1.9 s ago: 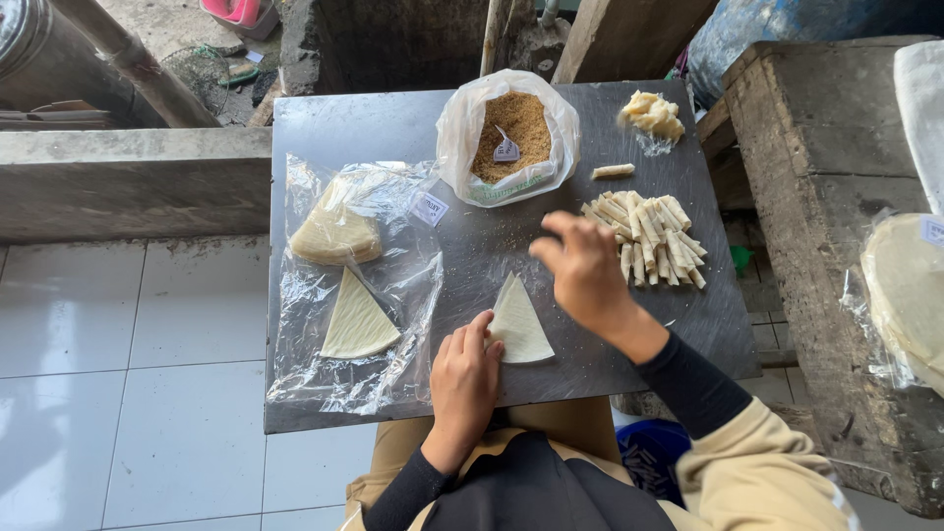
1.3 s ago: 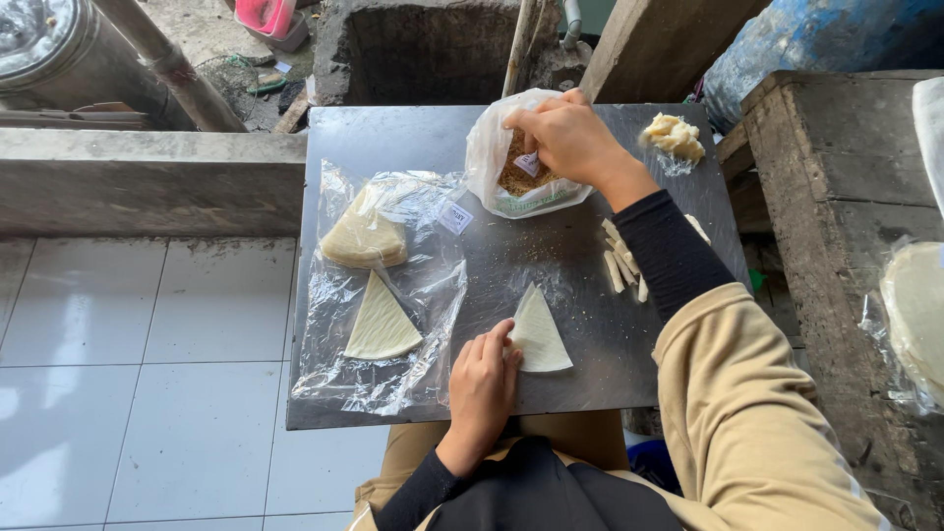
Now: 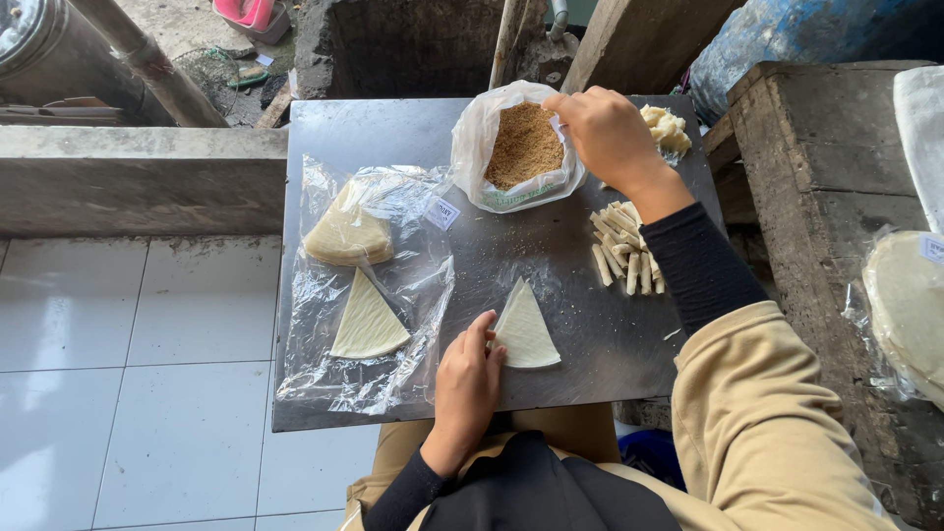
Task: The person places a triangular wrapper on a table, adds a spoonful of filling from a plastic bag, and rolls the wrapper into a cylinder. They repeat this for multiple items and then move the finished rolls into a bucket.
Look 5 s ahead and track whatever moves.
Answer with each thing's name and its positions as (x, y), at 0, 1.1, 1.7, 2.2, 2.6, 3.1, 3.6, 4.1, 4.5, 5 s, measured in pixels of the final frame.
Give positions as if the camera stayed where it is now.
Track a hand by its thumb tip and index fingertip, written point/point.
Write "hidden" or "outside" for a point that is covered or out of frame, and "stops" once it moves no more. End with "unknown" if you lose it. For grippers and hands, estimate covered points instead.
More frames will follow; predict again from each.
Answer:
small plastic scoop: (558, 127) (527, 151) (547, 152) (529, 335) (522, 340) (563, 272) (512, 149) (522, 142) stops
left hand: (498, 349)/(488, 315) (502, 351)/(492, 314) (503, 349)/(491, 314) (498, 348)/(489, 312) (498, 348)/(489, 310) (501, 349)/(497, 312) (516, 350)/(508, 314) (521, 349)/(515, 312) stops
right hand: (562, 120)/(549, 101) (525, 144)/(525, 120) (563, 148)/(581, 123) (550, 324)/(546, 299) (541, 356)/(527, 342) (583, 265)/(591, 252) (524, 130)/(533, 104) (567, 354)/(580, 328) (538, 346)/(544, 322) (538, 346)/(540, 322)

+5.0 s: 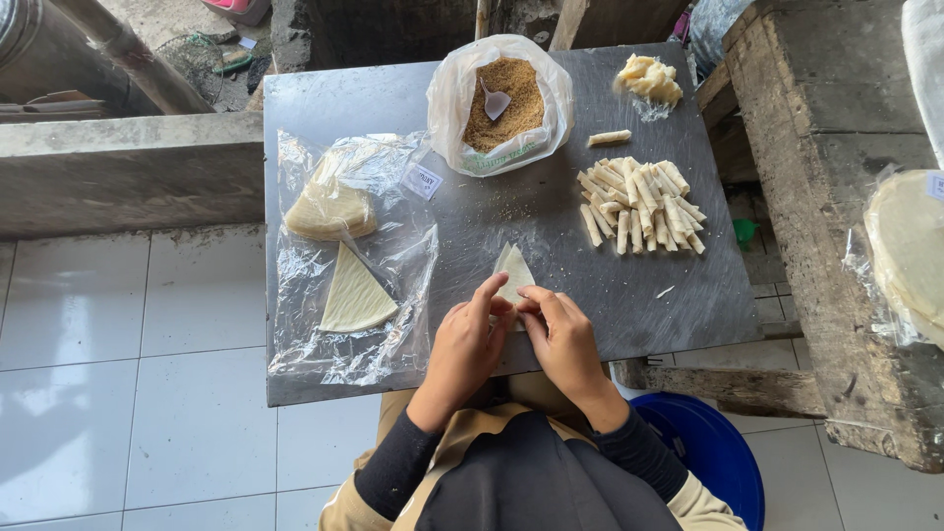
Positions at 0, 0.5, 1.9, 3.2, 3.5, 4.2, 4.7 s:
triangular pastry wrapper: (513, 286) (515, 288) (518, 281) (516, 281) (512, 288) (512, 275) (513, 261)
left hand: (506, 320)/(502, 275) (505, 311)/(505, 275) (511, 310)/(509, 266) (507, 301)/(505, 269) (508, 299)/(497, 271) (502, 267)/(472, 227) (487, 264)/(459, 219)
right hand: (525, 311)/(524, 287) (518, 330)/(530, 272) (527, 297)/(529, 265) (528, 300)/(524, 269) (525, 297)/(526, 267) (515, 264)/(526, 234) (513, 266)/(516, 224)

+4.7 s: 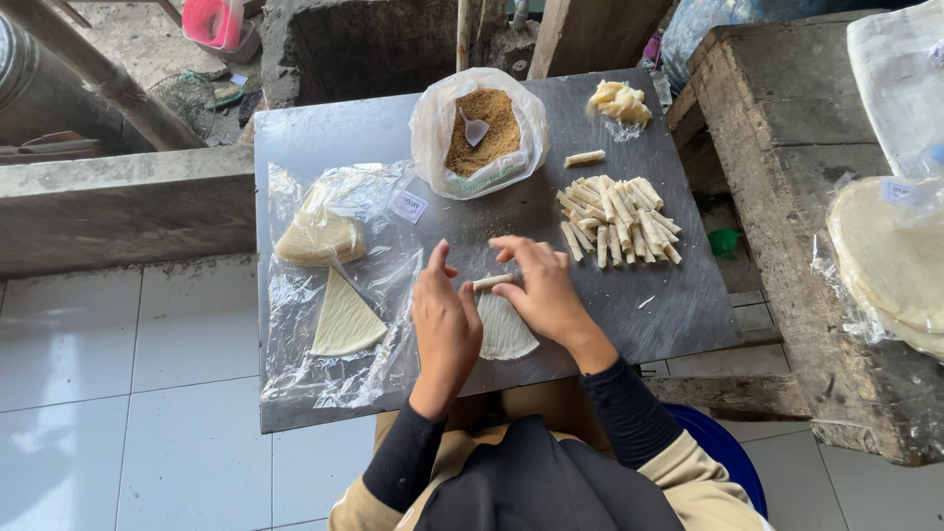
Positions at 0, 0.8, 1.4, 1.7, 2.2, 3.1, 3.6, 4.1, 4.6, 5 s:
small plastic scoop: (475, 130) (475, 130) (475, 130) (475, 130) (475, 130) (472, 132) (468, 152) (485, 134) (518, 283) (487, 330)
left hand: (470, 286)/(441, 244) (484, 355)/(456, 308) (483, 350)/(459, 307) (482, 350)/(456, 308) (483, 350)/(456, 309) (482, 344)/(458, 307) (481, 347)/(457, 309) (480, 352)/(454, 315) (475, 352)/(448, 313) (472, 352)/(448, 311)
right hand: (496, 286)/(496, 246) (637, 200)/(634, 180) (520, 303)/(481, 285) (521, 302)/(484, 281) (522, 233)/(496, 217) (479, 115)/(461, 92) (471, 142)/(455, 108) (497, 127)/(495, 87) (532, 276)/(517, 242) (502, 337)/(477, 319)

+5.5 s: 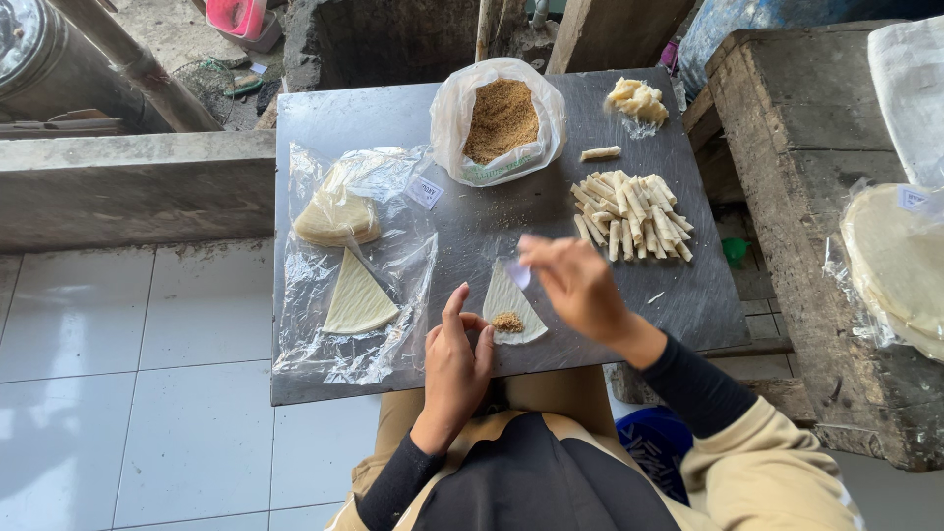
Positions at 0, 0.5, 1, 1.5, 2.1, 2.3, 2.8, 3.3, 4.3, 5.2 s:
small plastic scoop: (518, 273) (498, 106) (488, 149) stops
triangular pastry wrapper: (510, 310) (510, 310) (512, 308) (508, 303) (502, 296) (500, 293) (498, 290) stops
left hand: (486, 332)/(461, 288) (495, 328)/(476, 283) (501, 325)/(483, 280) (501, 325)/(483, 280) (495, 340)/(494, 292) (496, 329)/(500, 296) (498, 308)/(479, 266) (501, 310)/(494, 277) (490, 299)/(487, 270) (497, 280)/(471, 244)
right hand: (532, 268)/(525, 257) (511, 124)/(513, 85) (535, 254)/(534, 229) (528, 326)/(531, 296) (512, 322)/(510, 285) (512, 337)/(514, 285) (507, 306)/(506, 263) (509, 310)/(508, 276) (508, 300)/(505, 273) (504, 277)/(517, 239)

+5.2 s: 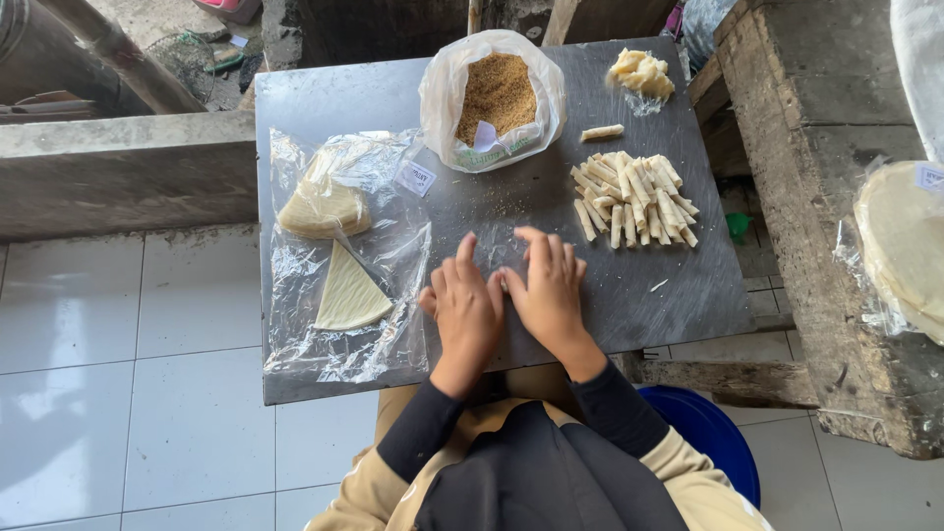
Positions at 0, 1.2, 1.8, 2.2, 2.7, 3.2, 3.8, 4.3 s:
triangular pastry wrapper: (497, 280) (654, 175) hidden hidden hidden hidden hidden hidden
triangular pastry wrapper: (350, 294) (358, 288) (357, 287) (319, 272) (506, 262) (515, 291) (506, 287) (506, 287)
left hand: (496, 276)/(469, 239) (384, 317)/(355, 280) (358, 314)/(348, 283) (292, 290)/(270, 263) (495, 305)/(513, 267) (493, 319)/(498, 294) (486, 316)/(491, 293) (487, 318)/(490, 295)
right hand: (504, 272)/(517, 233) (658, 169)/(675, 148) (707, 133)/(698, 102) (675, 111)/(655, 104) (656, 191)/(652, 161) (541, 266)/(509, 257) (528, 265)/(509, 246) (504, 151)/(507, 109)

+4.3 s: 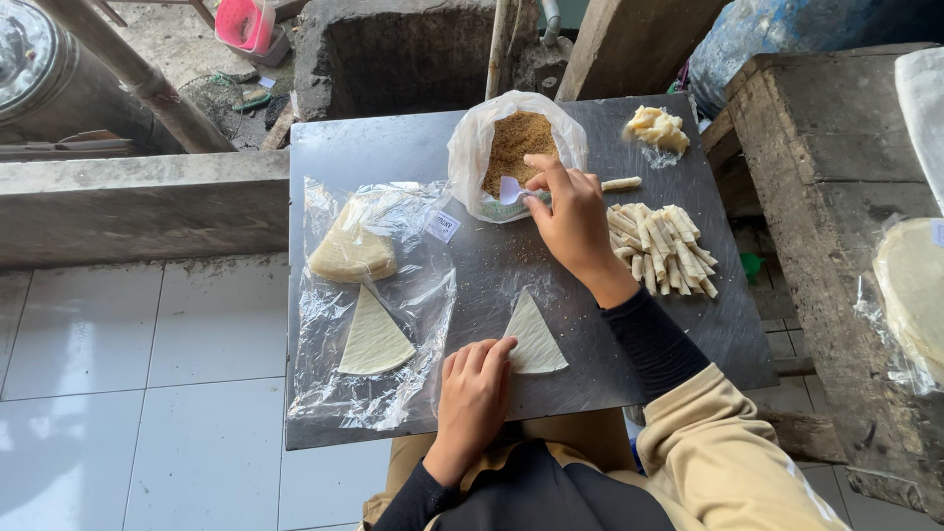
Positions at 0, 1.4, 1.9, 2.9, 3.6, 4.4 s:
small plastic scoop: (510, 189) (550, 308) (525, 341) (515, 153) stops
left hand: (506, 361)/(510, 338) (503, 364)/(487, 335) (497, 359)/(480, 326) (499, 365)/(485, 327) (516, 360)/(522, 330) (521, 358)/(519, 324)
right hand: (525, 197)/(530, 158) (568, 302)/(562, 264) (530, 359)/(506, 351) (564, 354)/(575, 327) (547, 361)/(554, 330) (538, 356)/(544, 328)

